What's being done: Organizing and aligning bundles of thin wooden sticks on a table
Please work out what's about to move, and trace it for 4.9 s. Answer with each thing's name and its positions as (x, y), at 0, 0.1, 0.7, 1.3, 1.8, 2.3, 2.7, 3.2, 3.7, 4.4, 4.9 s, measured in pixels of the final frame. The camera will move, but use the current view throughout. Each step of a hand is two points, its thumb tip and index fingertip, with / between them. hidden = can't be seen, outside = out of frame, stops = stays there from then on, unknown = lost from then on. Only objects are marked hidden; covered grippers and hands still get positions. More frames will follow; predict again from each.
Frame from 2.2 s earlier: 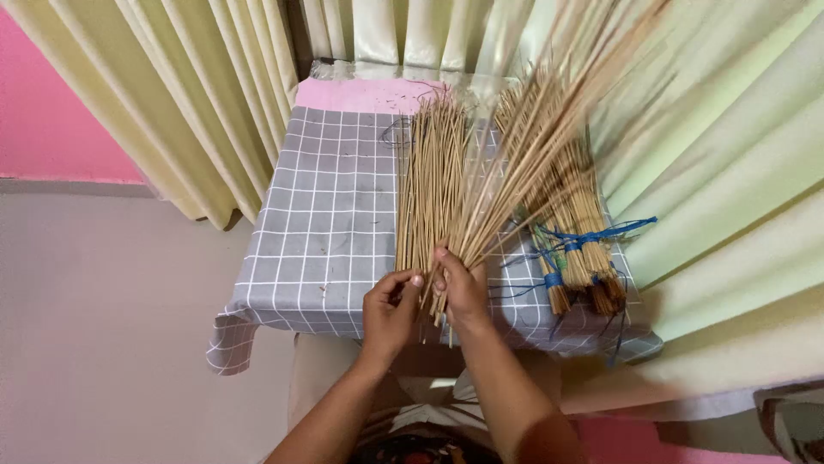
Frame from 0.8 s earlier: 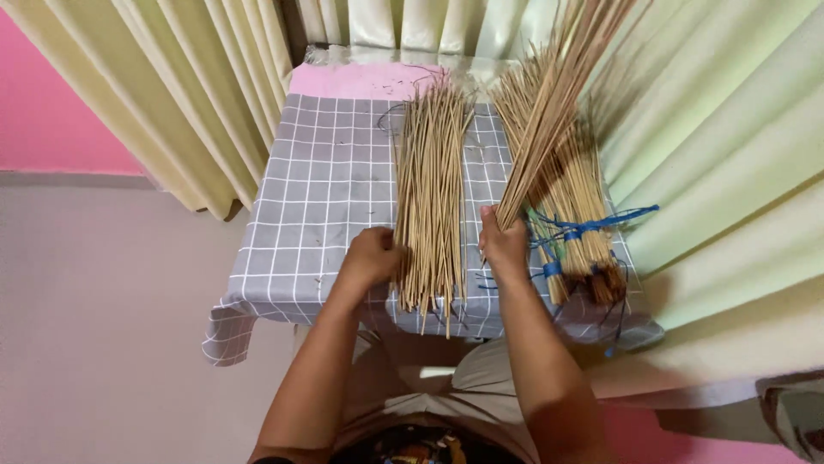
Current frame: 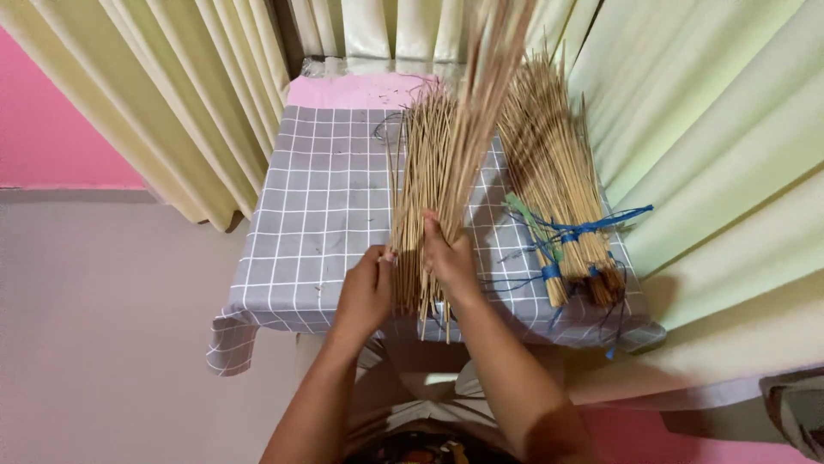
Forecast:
bundle of thin wooden sticks: (476, 116) (476, 121) (490, 124) (531, 113) (533, 132) (535, 138) (559, 143) (630, 113) (544, 119) (529, 127) (483, 151)
single thin wooden stick: hidden hidden (398, 180) (393, 144) (412, 169) hidden hidden hidden hidden hidden hidden
left hand: (389, 259)/(399, 258) (392, 264)/(400, 265) (386, 296)/(387, 267) (382, 262)/(398, 265) (395, 268)/(408, 263) (415, 278)/(419, 274) (417, 279)/(421, 279) (395, 256)/(386, 255) (401, 255)/(397, 256) (395, 251)/(410, 250) (430, 256)/(438, 255)
right hand: (431, 219)/(421, 217) (434, 211)/(417, 213) (433, 218)/(428, 224) (459, 213)/(444, 212) (442, 227)/(437, 232) (432, 229)/(426, 235) (436, 238)/(439, 233) (527, 169)/(526, 178) (480, 213)/(484, 216) (457, 215)/(448, 215) (427, 232)/(422, 232)

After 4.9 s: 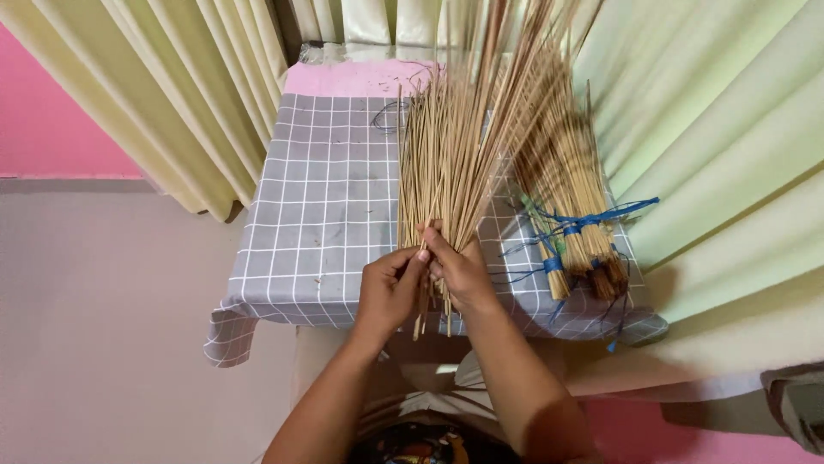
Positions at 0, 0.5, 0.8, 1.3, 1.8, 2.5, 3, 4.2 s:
bundle of thin wooden sticks: (487, 142) (541, 127) (638, 107) (517, 101) (554, 112) (380, 85) (515, 76) (576, 113)
single thin wooden stick: hidden hidden hidden (400, 184) (355, 192) (391, 200) (355, 147) hidden
left hand: (431, 250)/(439, 249) (440, 274)/(440, 249) (407, 249)/(400, 251) (392, 243)/(396, 243) (341, 248)/(343, 256) (370, 242)/(377, 249) (358, 236)/(377, 242) (405, 268)/(409, 263)
right hand: (428, 225)/(423, 226) (446, 220)/(448, 222) (532, 161)/(529, 171) (468, 213)/(472, 219) (481, 209)/(482, 218) (401, 212)/(408, 209) (443, 160)/(443, 164) (498, 212)/(494, 217)

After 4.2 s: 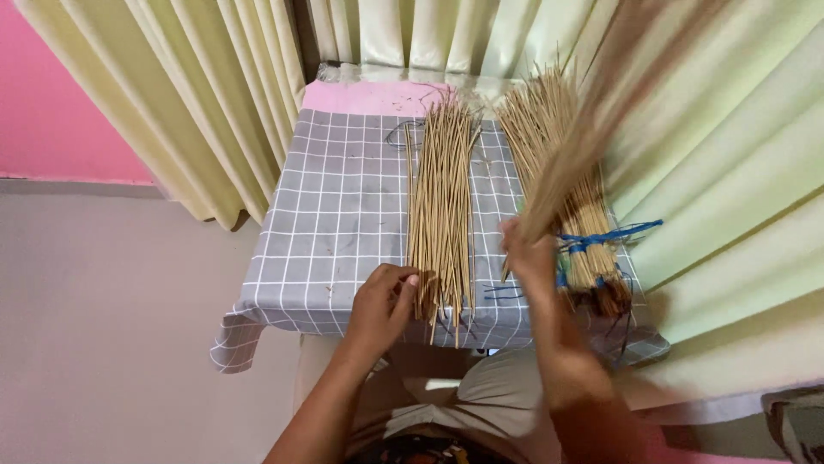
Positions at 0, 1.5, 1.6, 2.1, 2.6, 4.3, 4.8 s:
bundle of thin wooden sticks: (579, 135) (197, 224) (205, 228) (247, 166) (245, 250) (241, 245) (239, 243)
left hand: (415, 276)/(418, 272) (351, 246)/(350, 270) (373, 254)/(362, 281) (371, 284)/(314, 260) (374, 238)/(371, 234) (348, 239)/(348, 228) (352, 229)/(349, 224)
right hand: (504, 226)/(500, 231) (375, 298)/(379, 259) (380, 316)/(373, 281) (400, 266)/(403, 273) (395, 207)/(383, 184) outside unknown

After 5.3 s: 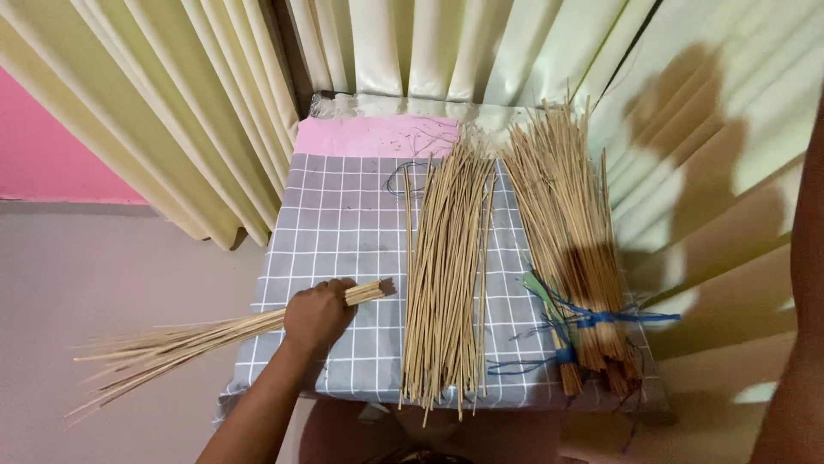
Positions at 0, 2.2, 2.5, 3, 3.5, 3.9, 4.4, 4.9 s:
bundle of thin wooden sticks: (232, 333) (196, 209) (285, 244) (255, 267) (265, 277) (318, 277) (314, 275) (299, 266)
pale tying string: hidden (292, 160) (392, 256) (402, 295) (397, 304) (400, 326) (437, 288) (417, 309)
left hand: (350, 300)/(347, 289) (297, 114)/(305, 161) (409, 223)/(392, 259) (420, 257)/(403, 271) (405, 251)/(391, 264) (427, 275)/(415, 293) (429, 289)/(418, 287) (427, 280)/(412, 283)

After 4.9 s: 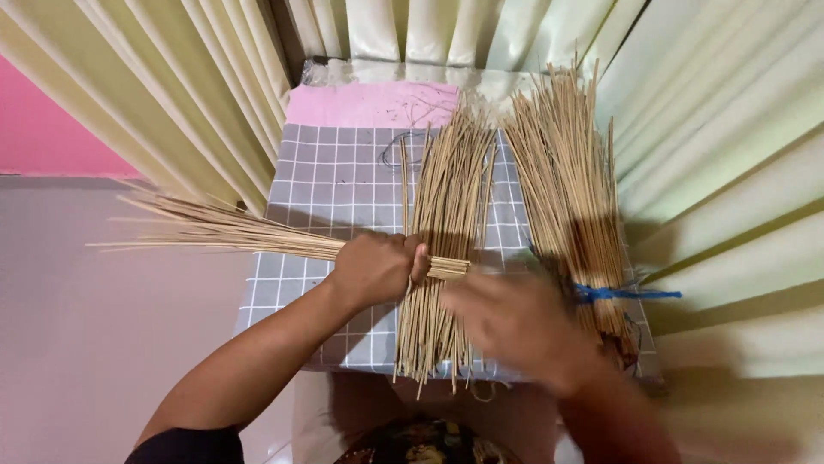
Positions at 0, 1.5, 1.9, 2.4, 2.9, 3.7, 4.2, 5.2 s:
bundle of thin wooden sticks: (290, 241) (303, 236) (280, 231) (270, 229) (294, 242) (270, 264) (256, 237) (416, 182)
pale tying string: (415, 284) (412, 284) (412, 274) (395, 274) (407, 300) (404, 287) (453, 308) (479, 298)
left hand: (425, 253)/(410, 256) (426, 248)/(414, 250) (417, 236)/(403, 240) (401, 215)/(389, 223) (423, 258)/(414, 255) (416, 237)/(404, 254) (440, 298)/(424, 305) (495, 312)/(484, 265)
right hand: (451, 302)/(431, 296) (452, 220)/(441, 218) (441, 285)/(409, 285) (409, 346)/(394, 350) (459, 200)/(452, 212) (421, 295)/(416, 295) (442, 323)/(440, 323) (489, 305)/(482, 298)

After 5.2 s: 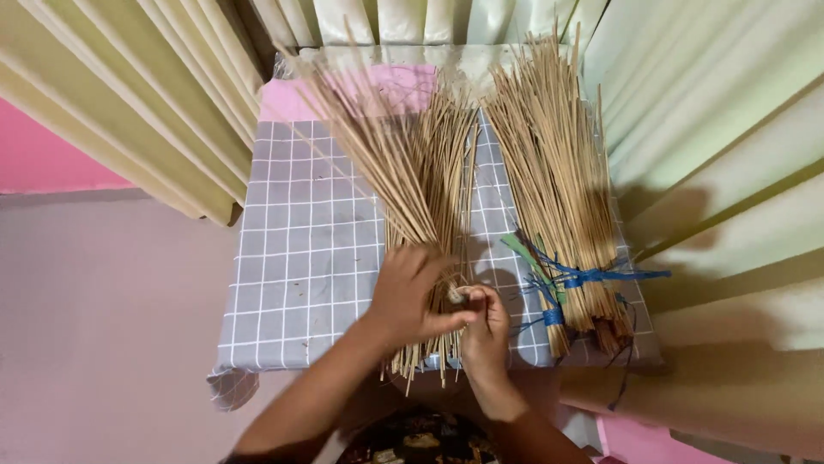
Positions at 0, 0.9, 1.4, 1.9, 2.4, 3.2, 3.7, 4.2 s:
bundle of thin wooden sticks: (384, 180) (371, 218) (371, 220) (373, 223) (368, 229) (371, 228) (372, 231) (372, 235)
pale tying string: (457, 295) (403, 300) (398, 288) (393, 305) (387, 309) (389, 311) (402, 301) (393, 307)
left hand: (467, 313)/(459, 261) (398, 282)/(405, 276) (397, 293)/(403, 294) (396, 307)/(396, 294) (386, 310)/(373, 275) (382, 304)/(385, 301) (398, 320)/(401, 309) (397, 314)/(387, 324)
right hand: (471, 300)/(464, 293) (415, 280)/(413, 266) (403, 290)/(395, 283) (402, 301)/(397, 302) (388, 311)/(385, 311) (398, 310)/(389, 304) (402, 298)/(398, 291) (394, 306)/(390, 302)

